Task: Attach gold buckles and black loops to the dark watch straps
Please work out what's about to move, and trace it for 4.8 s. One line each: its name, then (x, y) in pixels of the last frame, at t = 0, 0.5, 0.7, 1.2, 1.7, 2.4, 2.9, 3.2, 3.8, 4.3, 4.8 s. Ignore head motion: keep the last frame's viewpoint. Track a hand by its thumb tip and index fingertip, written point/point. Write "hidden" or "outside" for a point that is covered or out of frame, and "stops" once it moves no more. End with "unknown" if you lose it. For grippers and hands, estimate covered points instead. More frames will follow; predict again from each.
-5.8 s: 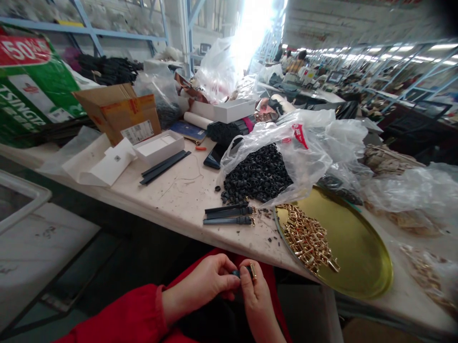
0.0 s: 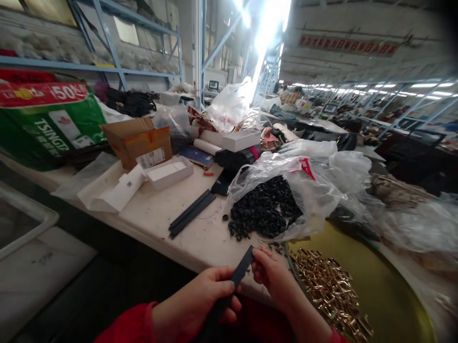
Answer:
dark watch strap: (230, 286) (241, 264) (255, 252) (211, 269) (231, 256) (269, 293) (268, 270) (282, 266) (263, 286) stops
gold buckle: hidden hidden hidden hidden hidden hidden (307, 254) (296, 263) (270, 282) (260, 287) (258, 287)
black loop: hidden hidden hidden (237, 233) (252, 250) hidden hidden hidden hidden hidden hidden
left hand: (240, 287)/(243, 284) (231, 273)/(232, 278) (217, 245)/(217, 248) (220, 250)/(225, 249) (232, 261)/(233, 270) (265, 292)/(262, 291) (267, 273)/(261, 286) (275, 270)/(272, 281) (256, 289)/(255, 304) (258, 294)/(256, 307) (259, 294)/(257, 301)
right hand: (252, 249)/(256, 259) (271, 238)/(272, 247) (279, 263)/(276, 265) (241, 235)/(241, 237) (251, 250)/(249, 242) (265, 300)/(268, 269) (313, 257)/(311, 258) (298, 261)/(299, 266) (280, 283)/(266, 273) (268, 291)/(265, 285) (265, 290)/(264, 278)

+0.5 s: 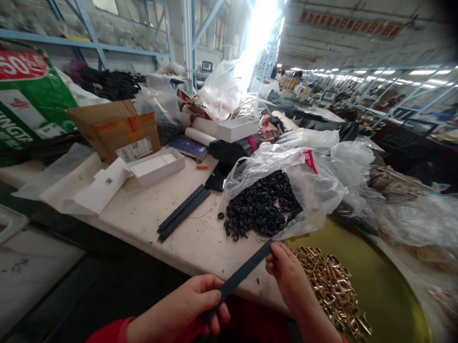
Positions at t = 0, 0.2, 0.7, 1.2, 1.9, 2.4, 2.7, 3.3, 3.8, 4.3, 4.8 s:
dark watch strap: (238, 276) (255, 264) (203, 285) (226, 269) (271, 312) (268, 281) (284, 277) (264, 305) (265, 306) (264, 302) (263, 320)
gold buckle: hidden hidden hidden hidden hidden (308, 256) (299, 270) (272, 301) (260, 307) (258, 305) (253, 314)
black loop: hidden hidden (233, 236) (250, 260) hidden hidden hidden hidden hidden hidden hidden
left hand: (227, 292)/(227, 294) (210, 257)/(210, 257) (213, 262)/(219, 257) (227, 277)/(229, 285) (267, 316)/(263, 308) (267, 286)/(260, 299) (277, 281)/(274, 294) (256, 308)/(255, 326) (258, 316)/(257, 331) (260, 315)/(257, 322) (264, 332)/(251, 337)
right hand: (272, 244)/(272, 253) (282, 278)/(279, 280) (238, 239)/(237, 241) (249, 260)/(247, 248) (266, 321)/(269, 281) (314, 259)/(313, 260) (301, 268)/(302, 273) (285, 305)/(267, 287) (271, 313)/(267, 303) (266, 309)/(264, 291) (258, 329)/(255, 319)

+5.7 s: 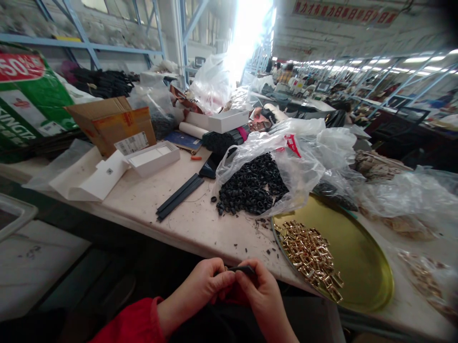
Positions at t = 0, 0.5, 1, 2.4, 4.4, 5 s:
dark watch strap: (242, 271) (231, 255) (230, 228) (236, 256) (224, 271) (232, 251)
gold buckle: (229, 269) (228, 251) hidden hidden (233, 269) (252, 252)
black loop: hidden hidden (247, 205) (240, 253) hidden (237, 251)
left hand: (238, 273)/(225, 283) (237, 258)/(226, 255) (229, 225)/(227, 234) (234, 256)/(233, 267) (227, 279)/(228, 273) (240, 252)/(240, 251)
right hand: (237, 273)/(239, 275) (230, 252)/(233, 258) (249, 204)/(247, 208) (243, 254)/(238, 252) (237, 284)/(228, 278) (245, 242)/(248, 248)

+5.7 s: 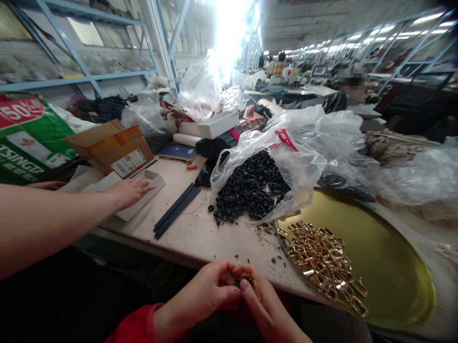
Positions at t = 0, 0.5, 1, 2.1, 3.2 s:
dark watch strap: (242, 282) (233, 243) (214, 236) (218, 233) (218, 233)
dark watch strap: hidden hidden (180, 200) (235, 270) (232, 269)
gold buckle: (252, 283) (246, 239) hidden (245, 231) (245, 231)
left hand: (244, 294)/(243, 280) (231, 255)/(226, 258) (175, 212)/(174, 210) (233, 261)/(237, 264) (229, 280)/(232, 291)
right hand: (242, 279)/(233, 277) (244, 248)/(244, 249) (240, 248)/(237, 233) (250, 243)/(253, 254) (252, 264)/(252, 258)

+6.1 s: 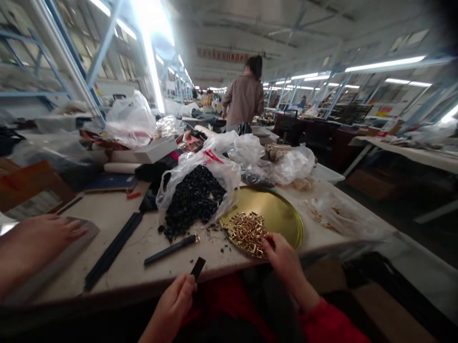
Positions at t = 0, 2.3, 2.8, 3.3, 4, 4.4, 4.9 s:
dark watch strap: (196, 272) hidden hidden (180, 289) (185, 285) (188, 291) (179, 274)
gold buckle: (264, 238) hidden hidden (169, 298) (176, 292) (181, 289) (172, 273)
left hand: (197, 279)/(196, 297) (46, 284)/(44, 309) (83, 290)/(70, 303) outside (181, 293)/(181, 308) (183, 291)/(182, 305) (180, 278)/(176, 275)

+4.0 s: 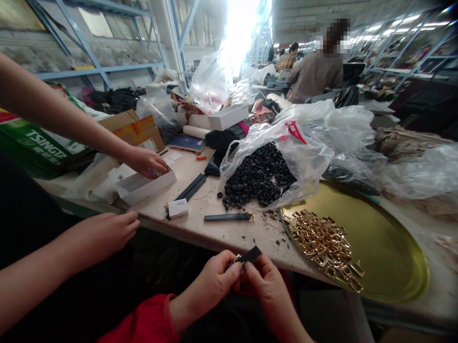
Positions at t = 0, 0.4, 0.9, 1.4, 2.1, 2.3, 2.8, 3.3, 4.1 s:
dark watch strap: (247, 257) (246, 262) (239, 241) (233, 235) (232, 227) (234, 228) (229, 227) (235, 245) (238, 266)
gold buckle: (238, 258) (240, 256) (232, 238) hidden hidden hidden hidden hidden (248, 263)
black loop: hidden hidden hidden (262, 194) (244, 221) (243, 222) (239, 223) (242, 242) hidden
left hand: (244, 263)/(240, 274) (243, 260)/(239, 271) (241, 246)/(235, 241) (233, 236)/(231, 242) (235, 228)/(235, 235) (235, 229)/(236, 237) (228, 229)/(231, 234) (236, 249)/(240, 251) (242, 266)/(238, 261)
right hand: (243, 259)/(243, 260) (244, 264)/(247, 268) (239, 243)/(239, 247) (260, 199)/(258, 201) (249, 217)/(243, 223) (247, 221)/(243, 225) (241, 227)/(243, 228) (244, 243)/(242, 240) (247, 270)/(245, 272)

